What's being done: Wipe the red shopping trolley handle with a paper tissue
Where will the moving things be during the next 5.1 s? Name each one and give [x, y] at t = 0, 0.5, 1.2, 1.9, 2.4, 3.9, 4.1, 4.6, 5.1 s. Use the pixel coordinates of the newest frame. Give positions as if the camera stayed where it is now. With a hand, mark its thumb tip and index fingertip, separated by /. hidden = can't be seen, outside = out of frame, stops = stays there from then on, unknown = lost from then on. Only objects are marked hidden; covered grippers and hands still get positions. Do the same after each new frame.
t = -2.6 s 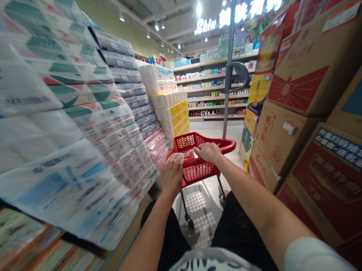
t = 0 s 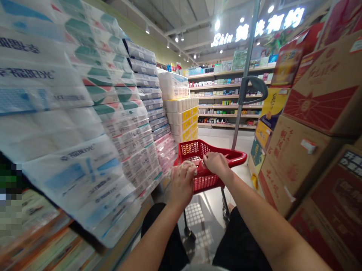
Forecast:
white paper tissue: [189, 166] [183, 167] [186, 166] [183, 163] [179, 161] [182, 169] [188, 166] [190, 169] [199, 165]
left hand: [189, 174]/[193, 167] [185, 176]/[185, 164] [185, 170]/[183, 160] [181, 170]/[180, 161] [181, 167]/[182, 159] [177, 165]/[177, 168] [179, 165]/[180, 169] stops
right hand: [205, 155]/[208, 161] [192, 160]/[197, 163] [198, 156]/[202, 162] [200, 158]/[202, 161] [199, 158]/[201, 160] [182, 170]/[181, 168] [189, 166]/[186, 162] [195, 170]/[187, 165] [200, 168]/[194, 162]

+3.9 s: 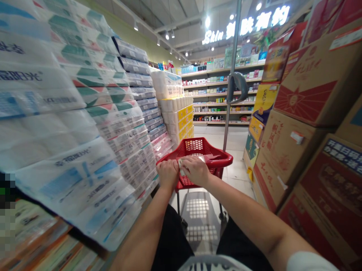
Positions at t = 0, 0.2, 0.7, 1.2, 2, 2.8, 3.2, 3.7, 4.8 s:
white paper tissue: [182, 167] [188, 163] [190, 167] [199, 162] [192, 168] [197, 162] [195, 167] [197, 164] [192, 168]
right hand: [182, 168]/[181, 166] [189, 164]/[185, 160] [194, 167]/[187, 162] [200, 164]/[194, 160] [197, 166]/[191, 162] [199, 165]/[193, 160] [200, 170]/[192, 163] [202, 170]/[193, 163] [196, 170]/[190, 163]

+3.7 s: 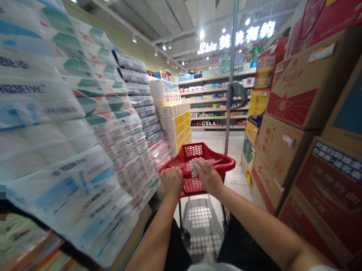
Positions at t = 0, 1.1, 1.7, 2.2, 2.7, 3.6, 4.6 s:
white paper tissue: [195, 169] [189, 172] [188, 169] [189, 161] [177, 170] [190, 165] [189, 171]
left hand: [179, 169]/[180, 173] [179, 170]/[180, 173] [180, 170]/[180, 173] [172, 166]/[173, 168] [172, 171]/[175, 173] [192, 173]/[190, 159] [184, 176]/[184, 166]
right hand: [199, 175]/[190, 167] [194, 175]/[187, 168] [192, 167]/[187, 166] [190, 161]/[186, 163] [178, 170]/[177, 171] [188, 167]/[184, 165] [201, 165]/[198, 161]

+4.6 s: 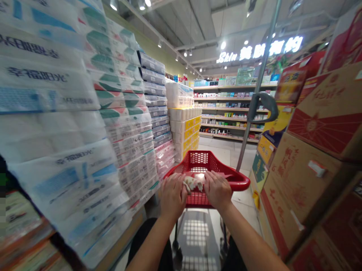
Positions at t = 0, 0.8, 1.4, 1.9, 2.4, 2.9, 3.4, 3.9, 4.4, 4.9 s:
red shopping trolley: [201, 187] [202, 185] [202, 181] [203, 181] [202, 179] [201, 182] [197, 180] [190, 182] [190, 180] [199, 178]
white paper tissue: [193, 183] [198, 182] [192, 171] [197, 173] [191, 171] [197, 173] [190, 172] [184, 171] [182, 171] [191, 172]
left hand: [187, 188]/[189, 177] [188, 188]/[190, 178] [188, 174]/[188, 171] [191, 179]/[192, 171] [187, 176]/[188, 171] [193, 176]/[192, 172] [187, 171]/[186, 173] [181, 174]/[182, 171] [179, 173]/[181, 167] [190, 172]/[190, 169]
right hand: [207, 179]/[205, 173] [208, 187]/[205, 178] [206, 181]/[204, 173] [206, 179]/[205, 171] [206, 180]/[206, 172] [209, 180]/[208, 172] [204, 179]/[203, 170] [191, 183]/[190, 173] [194, 180]/[192, 172] [206, 178]/[205, 171]

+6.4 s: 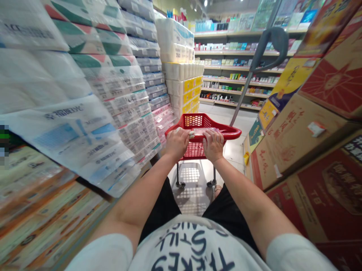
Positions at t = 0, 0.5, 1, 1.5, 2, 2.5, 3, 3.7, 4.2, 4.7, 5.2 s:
white paper tissue: [191, 134] [185, 133] [186, 132] [181, 130] [193, 130] [183, 128] [180, 134] [181, 132] [186, 132] [180, 132] [180, 134]
left hand: [189, 136]/[191, 132] [185, 135]/[186, 132] [187, 136]/[189, 131] [182, 136]/[185, 128] [191, 139]/[193, 132] [181, 137]/[183, 128] [182, 144]/[179, 134] [185, 141]/[184, 131] [189, 138]/[190, 130] [184, 140]/[183, 130] [178, 139]/[180, 131]
right hand: [204, 139]/[203, 133] [199, 140]/[199, 133] [199, 141]/[197, 134] stops

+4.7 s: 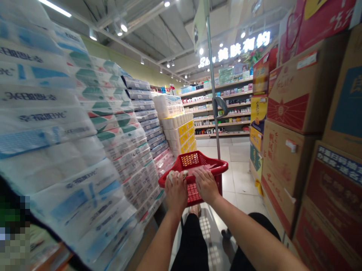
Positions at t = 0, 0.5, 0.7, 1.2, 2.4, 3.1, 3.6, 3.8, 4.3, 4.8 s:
white paper tissue: [180, 175] [180, 176] [179, 175] [183, 174] [184, 170] [189, 173] [188, 175] [187, 174] [191, 172] [192, 175]
left hand: [184, 182]/[182, 172] [179, 182]/[179, 173] [177, 180]/[177, 173] [183, 182]/[185, 171] [194, 181]/[194, 170] [181, 174]/[179, 179] [180, 174]/[179, 178] stops
right hand: [197, 179]/[193, 172] [198, 180]/[193, 172] [198, 180]/[193, 172] [198, 180]/[192, 173] [197, 176]/[196, 167] [193, 172]/[192, 170] [191, 176]/[188, 170] [190, 179]/[184, 173] [194, 175]/[189, 170] [192, 174]/[190, 169]

